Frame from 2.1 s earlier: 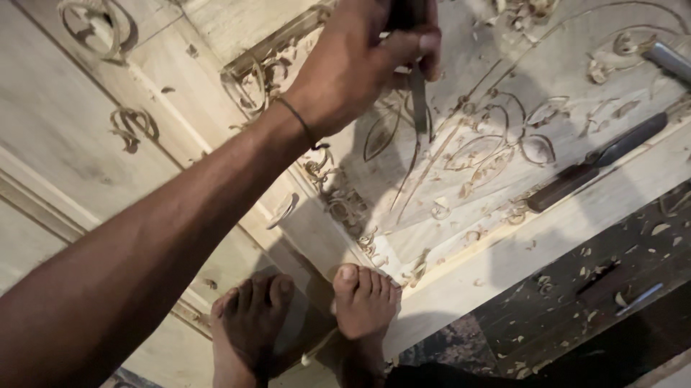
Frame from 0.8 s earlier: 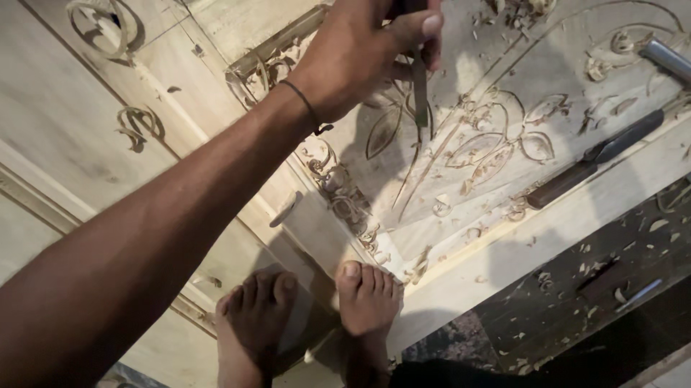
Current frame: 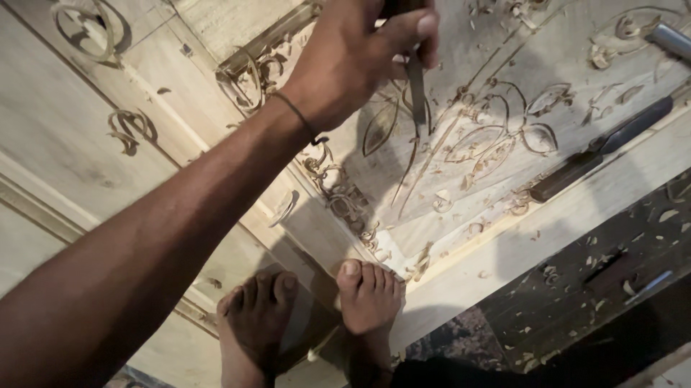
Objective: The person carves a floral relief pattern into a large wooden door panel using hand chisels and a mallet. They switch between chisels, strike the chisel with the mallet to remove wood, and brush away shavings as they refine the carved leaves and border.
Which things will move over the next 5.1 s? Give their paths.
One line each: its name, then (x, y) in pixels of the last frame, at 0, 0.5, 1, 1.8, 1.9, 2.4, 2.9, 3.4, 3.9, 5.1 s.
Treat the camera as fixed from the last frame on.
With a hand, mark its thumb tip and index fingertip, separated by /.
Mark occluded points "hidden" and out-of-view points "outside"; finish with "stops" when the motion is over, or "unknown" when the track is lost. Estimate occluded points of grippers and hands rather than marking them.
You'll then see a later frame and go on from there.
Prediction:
flat steel chisel with dark wooden handle: (413, 52) (414, 56) (424, 58) (439, 60) (439, 66) (441, 67) (424, 54) (426, 62) (440, 65) (450, 78)
left hand: (427, 18)/(425, 36) (432, 20)/(428, 33) (446, 23)/(439, 50) (469, 34)/(457, 47) (473, 35)/(456, 52) (470, 48)/(457, 60) (444, 18)/(435, 40) (447, 33)/(439, 40) (471, 35)/(459, 48) (484, 66)/(468, 71)

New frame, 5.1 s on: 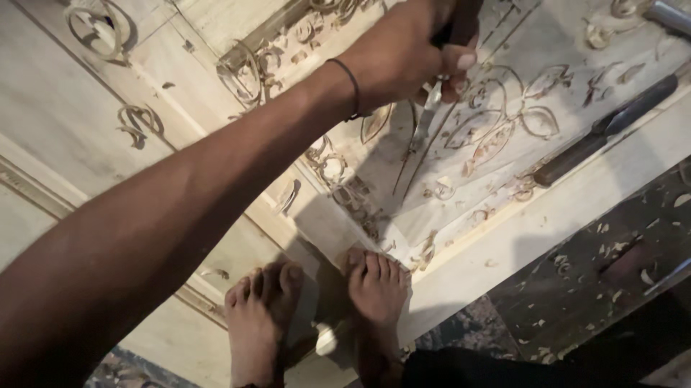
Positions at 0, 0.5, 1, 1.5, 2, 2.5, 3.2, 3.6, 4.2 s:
flat steel chisel with dark wooden handle: (445, 67) (438, 77) (439, 80) (440, 86) (430, 99) (429, 96) (429, 102) (427, 104) (470, 104)
left hand: (478, 52)/(462, 58) (469, 58)/(455, 61) (469, 70)/(452, 72) (463, 81)/(449, 80) (460, 89)/(451, 84) (458, 81)/(447, 78) (454, 89)/(442, 87) (457, 94)/(445, 94) (480, 113)/(474, 110)
right hand: (364, 261)/(370, 254) (364, 260)/(369, 254) (362, 261)/(368, 255) (358, 258)/(366, 254) (354, 259)/(364, 250) (354, 256)/(363, 250) (353, 259)/(365, 249) (356, 255)/(368, 247) (366, 261)/(362, 241)

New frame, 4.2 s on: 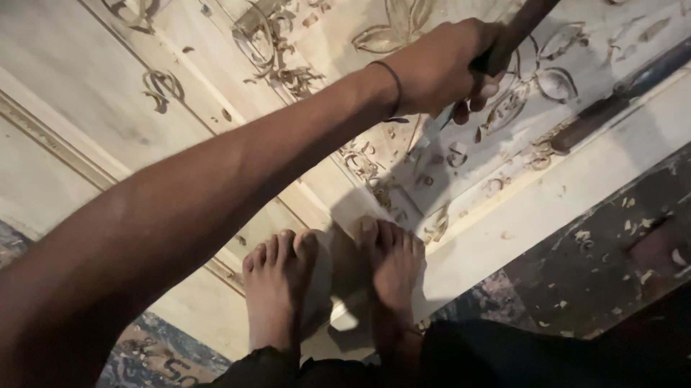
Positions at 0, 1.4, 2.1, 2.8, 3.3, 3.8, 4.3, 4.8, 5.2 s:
flat steel chisel with dark wooden handle: (484, 70) (481, 148) outside outside outside (382, 0) (395, 15) (408, 24) (405, 2)
left hand: (495, 79)/(488, 76) (483, 172)/(472, 179) outside outside outside outside outside outside outside
right hand: (381, 245)/(377, 224) (655, 64)/(591, 73) (413, 170)/(408, 150) (483, 145)/(485, 128) (387, 216)/(392, 218) (379, 230)/(385, 232) (377, 235)/(387, 233) (372, 228)/(382, 226) (374, 227)/(384, 225)

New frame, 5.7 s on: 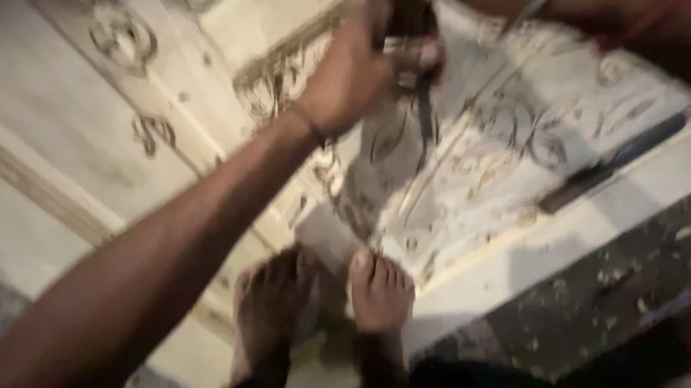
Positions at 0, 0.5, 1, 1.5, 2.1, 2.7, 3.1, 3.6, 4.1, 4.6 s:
left hand: (430, 49)/(431, 48) (423, 40)/(423, 41) (423, 46)/(421, 52) (420, 47)/(424, 52) (435, 40)/(437, 41) (439, 33)/(439, 23) (444, 40)/(444, 41) (452, 48)/(449, 50) (440, 50)/(440, 53) (445, 49)/(440, 57)

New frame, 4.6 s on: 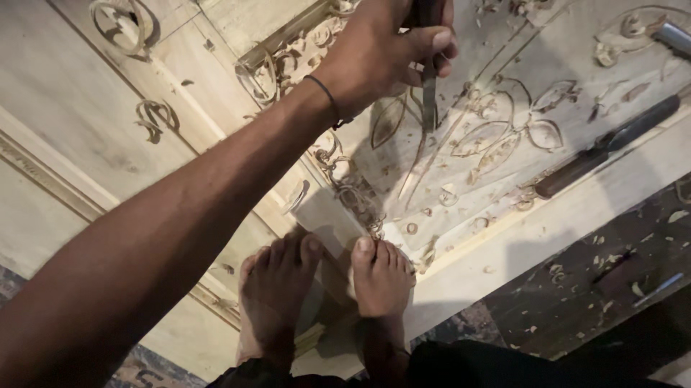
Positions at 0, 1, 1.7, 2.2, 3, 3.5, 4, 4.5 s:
flat steel chisel with dark wooden handle: (429, 56) (415, 43) (412, 41) (409, 41) (397, 44) (399, 52) (412, 53) (417, 54)
left hand: (444, 30)/(439, 38) (421, 14)/(423, 26) (407, 16)/(415, 30) (410, 15)/(411, 26) (404, 15)/(404, 27) (401, 22)/(402, 28) (407, 34)/(414, 35) (422, 20)/(423, 34)

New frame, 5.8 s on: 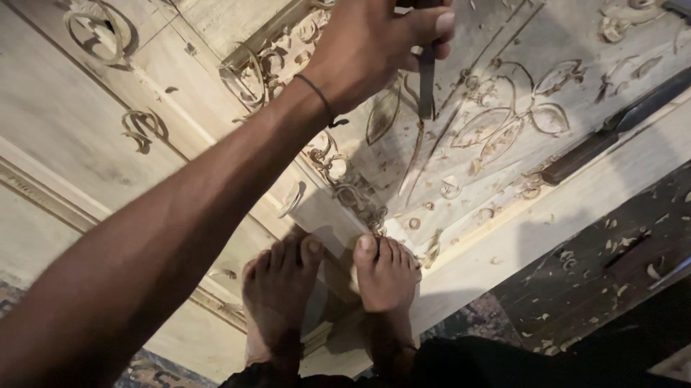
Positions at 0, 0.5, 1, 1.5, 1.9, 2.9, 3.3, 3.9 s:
flat steel chisel with dark wooden handle: (426, 45) (434, 50) (437, 54) (440, 59) (441, 63) (444, 74) (444, 78) (445, 82)
left hand: (447, 13)/(441, 28) (458, 21)/(448, 28) (461, 23)/(453, 24) (467, 32)/(455, 33) (467, 39)/(455, 37) (468, 58)/(456, 46) (466, 68)/(456, 57) (468, 74)/(459, 65)

